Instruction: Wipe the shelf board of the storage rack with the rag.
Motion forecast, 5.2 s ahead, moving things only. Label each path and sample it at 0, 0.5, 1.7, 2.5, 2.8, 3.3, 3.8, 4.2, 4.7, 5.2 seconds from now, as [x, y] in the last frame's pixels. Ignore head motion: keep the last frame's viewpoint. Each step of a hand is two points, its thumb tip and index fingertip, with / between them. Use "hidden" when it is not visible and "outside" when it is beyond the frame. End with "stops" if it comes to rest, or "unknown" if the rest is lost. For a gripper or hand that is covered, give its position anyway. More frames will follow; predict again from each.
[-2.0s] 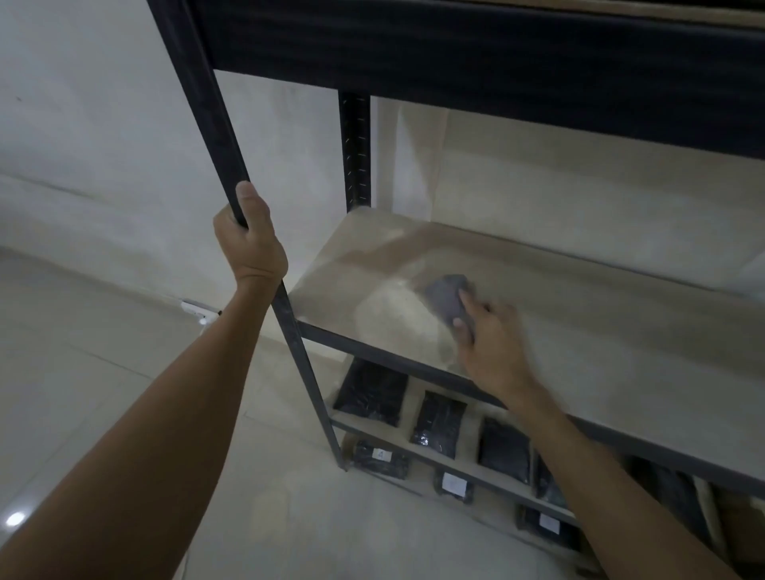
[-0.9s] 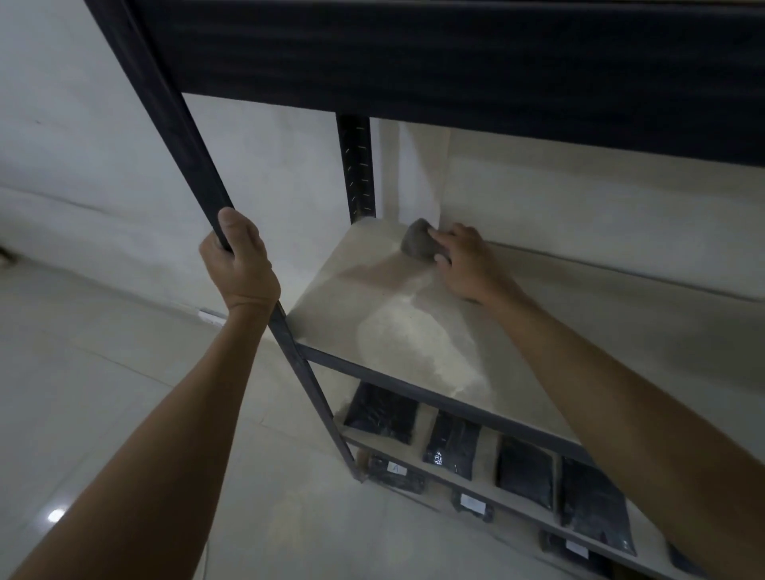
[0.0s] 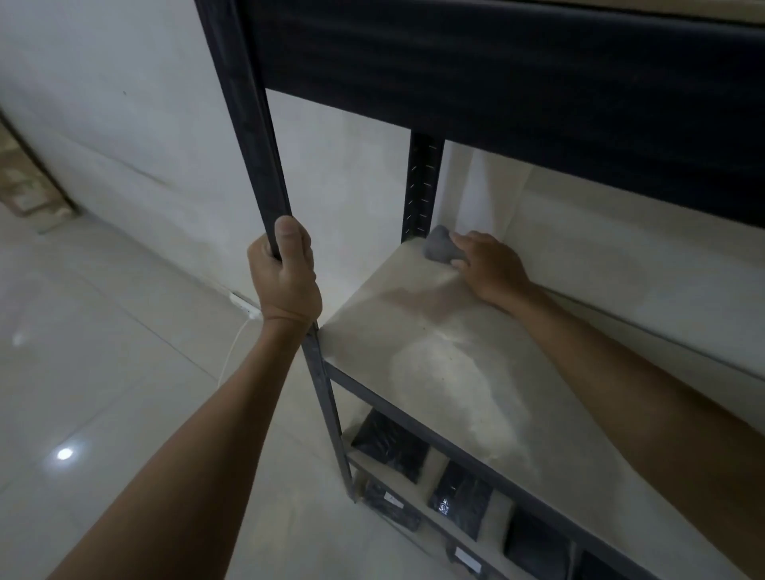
gray rag: [441, 246] [439, 240] [426, 264] [380, 305] [365, 282] [431, 263] [445, 312] [487, 292] [523, 289] [441, 377]
right hand: [457, 259]/[454, 234] [456, 257]/[451, 230] [439, 281]/[432, 249] [403, 308]/[377, 283] [386, 293]/[366, 267] [448, 268]/[434, 249] [465, 320]/[447, 288] [498, 308]/[495, 277] [542, 303]/[541, 272] [465, 395]/[454, 353]

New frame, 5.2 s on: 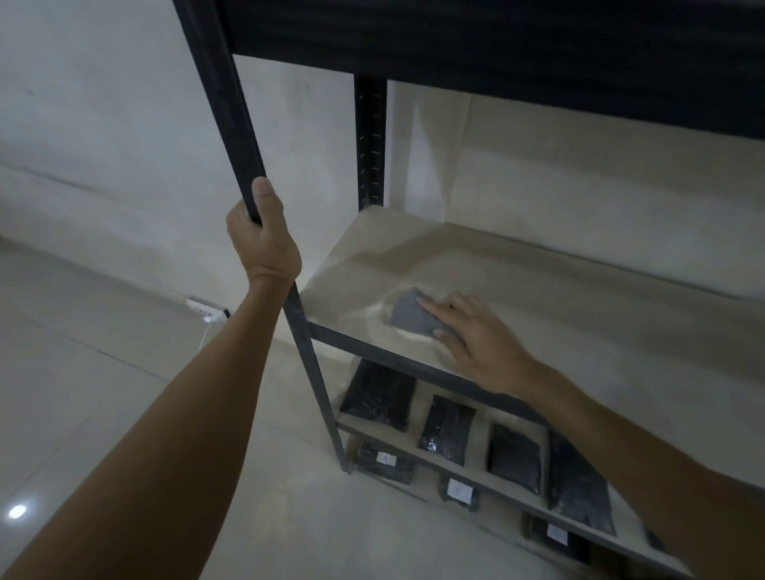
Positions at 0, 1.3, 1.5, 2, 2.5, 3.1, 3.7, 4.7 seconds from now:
gray rag: [415, 315] [467, 251] [447, 253] [357, 335] [350, 290] [341, 229] [331, 374] [380, 256]
left hand: [257, 174]/[289, 212] [254, 174]/[281, 215] [256, 175]/[280, 214] [257, 174]/[282, 221] [261, 178]/[281, 221] [260, 181]/[284, 224] [258, 171]/[282, 226] [392, 261]/[387, 272]
right hand: [437, 325]/[423, 292] [486, 263]/[489, 238] [456, 274]/[455, 243] [375, 334]/[357, 304] [375, 305]/[361, 272] [354, 238]/[351, 213] [353, 362]/[321, 338] [443, 358]/[450, 306]

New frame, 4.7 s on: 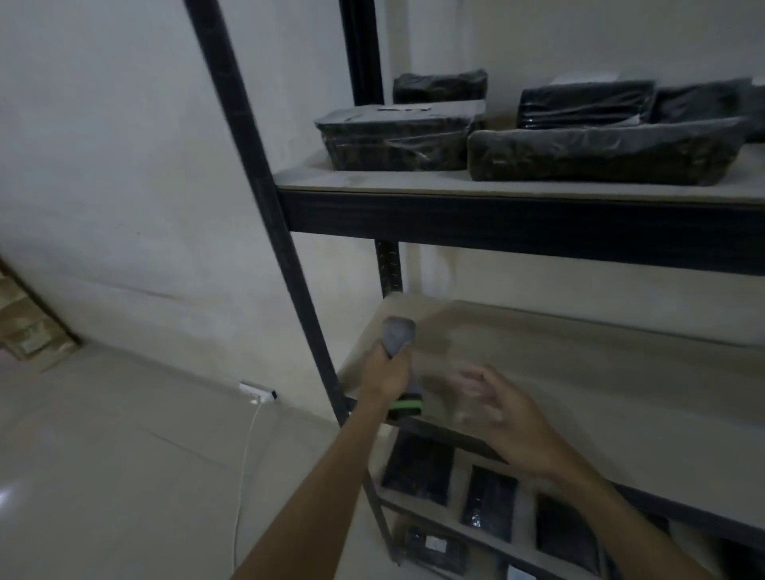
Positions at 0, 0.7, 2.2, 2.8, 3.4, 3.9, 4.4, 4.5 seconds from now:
gray rag: [398, 337] [414, 326] [460, 337] [484, 441] [416, 294] [471, 300] [509, 317] [513, 302]
left hand: [408, 340]/[405, 350] [413, 336]/[407, 311] [450, 341]/[455, 317] [471, 436]/[494, 409] [414, 295]/[405, 298] [469, 302]/[459, 310] [504, 321]/[510, 308] [506, 308]/[514, 292]
right hand: [455, 419]/[454, 375] [598, 422]/[596, 390] [589, 420]/[594, 386] [589, 424]/[593, 388] [589, 417]/[593, 385] [625, 426]/[626, 400] [647, 429]/[646, 399] [646, 428]/[646, 399]

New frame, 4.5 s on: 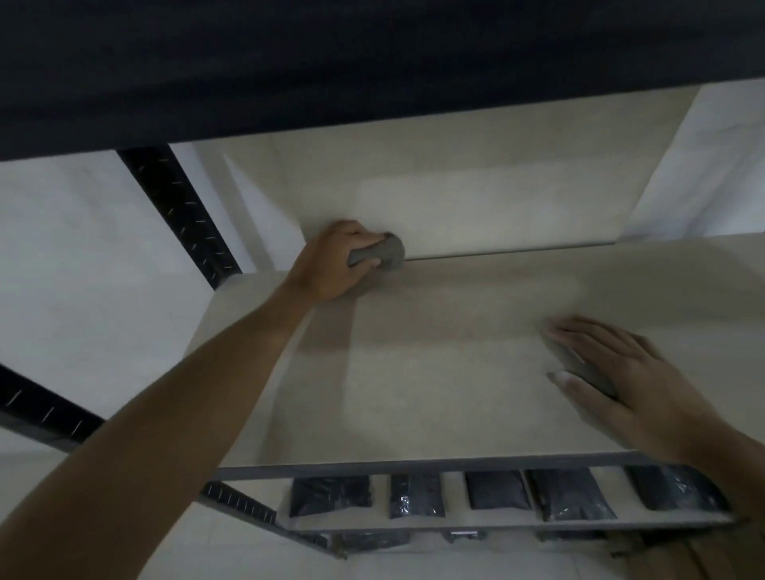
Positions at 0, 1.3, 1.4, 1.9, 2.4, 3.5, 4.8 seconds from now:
gray rag: [382, 252] [417, 312] [420, 325] [416, 324] [419, 393] [394, 258] [482, 268]
left hand: [376, 263]/[381, 240] [406, 322]/[413, 292] [408, 332]/[417, 306] [407, 337]/[409, 307] [422, 404]/[428, 382] [397, 262]/[385, 261] [478, 277]/[477, 265]
right hand: [563, 374]/[551, 333] [563, 378]/[549, 334] [564, 376]/[551, 332] [565, 379]/[550, 335] [565, 379]/[551, 334] [671, 366]/[648, 323] [667, 367]/[647, 323]

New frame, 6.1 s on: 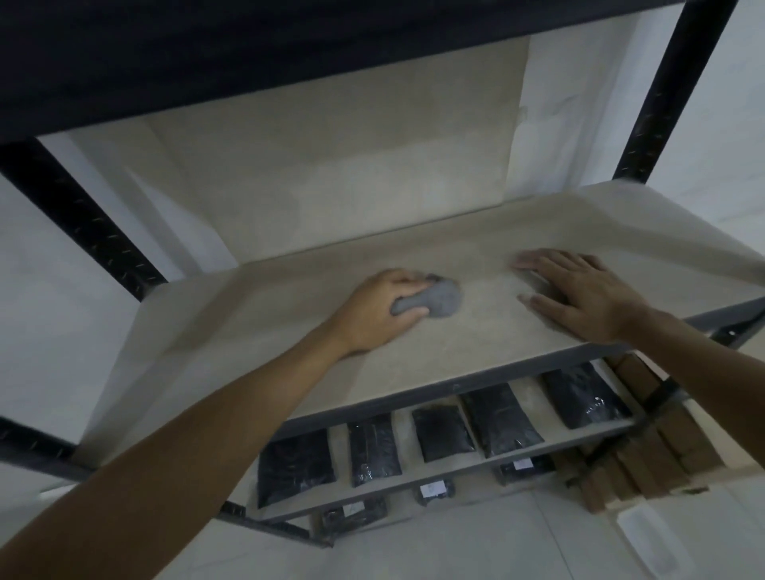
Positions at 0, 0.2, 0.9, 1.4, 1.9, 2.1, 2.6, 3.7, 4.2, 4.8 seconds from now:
gray rag: [433, 298] [431, 293] [468, 376] [455, 321] [379, 256] [355, 242] [419, 214] [470, 214] [496, 264] [521, 286]
left hand: [426, 309]/[434, 289] [428, 303]/[436, 288] [467, 391]/[472, 354] [449, 333]/[440, 312] [386, 267]/[371, 248] [359, 249]/[348, 240] [420, 224]/[419, 211] [465, 223]/[458, 215] [489, 273]/[492, 268] [516, 299]/[516, 281]
right hand: [528, 294]/[515, 261] [526, 294]/[513, 262] [531, 296]/[519, 265] [569, 301]/[556, 262] [578, 293]/[560, 260] [582, 287]/[564, 254] [580, 285]/[563, 250] [580, 289]/[564, 252] [607, 287]/[583, 249] [627, 283]/[605, 249]

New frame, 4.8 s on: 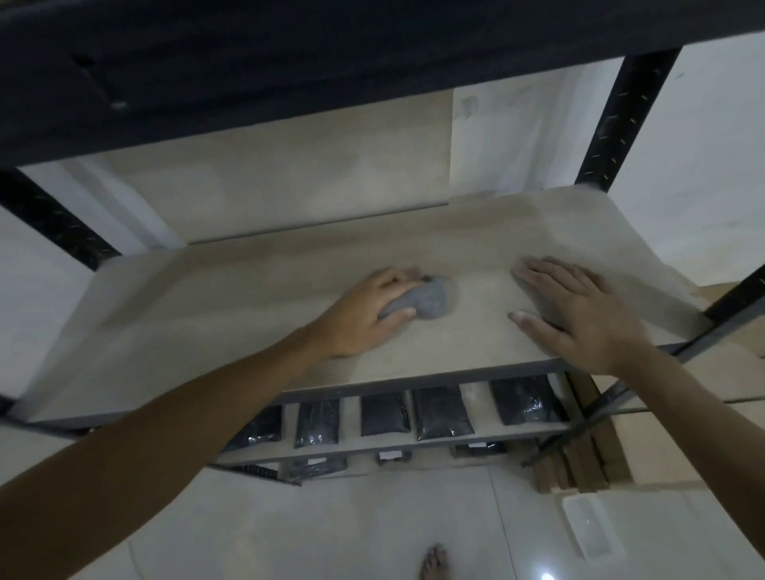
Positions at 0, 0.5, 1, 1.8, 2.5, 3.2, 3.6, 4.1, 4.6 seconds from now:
gray rag: [422, 299] [416, 300] [393, 283] [369, 211] [449, 230] [474, 249] [456, 212] [486, 232] [501, 316]
left hand: [412, 313]/[420, 293] [409, 309]/[412, 289] [384, 292]/[388, 279] [364, 222]/[360, 218] [444, 239]/[447, 227] [463, 258]/[471, 234] [450, 217]/[450, 197] [479, 246]/[478, 243] [495, 324]/[507, 301]
right hand: [521, 311]/[520, 268] [523, 312]/[522, 269] [522, 311]/[519, 270] [557, 299]/[556, 261] [575, 288]/[579, 259] [576, 291]/[580, 262] [577, 287]/[580, 258] [575, 288]/[580, 257] [579, 292]/[581, 263]

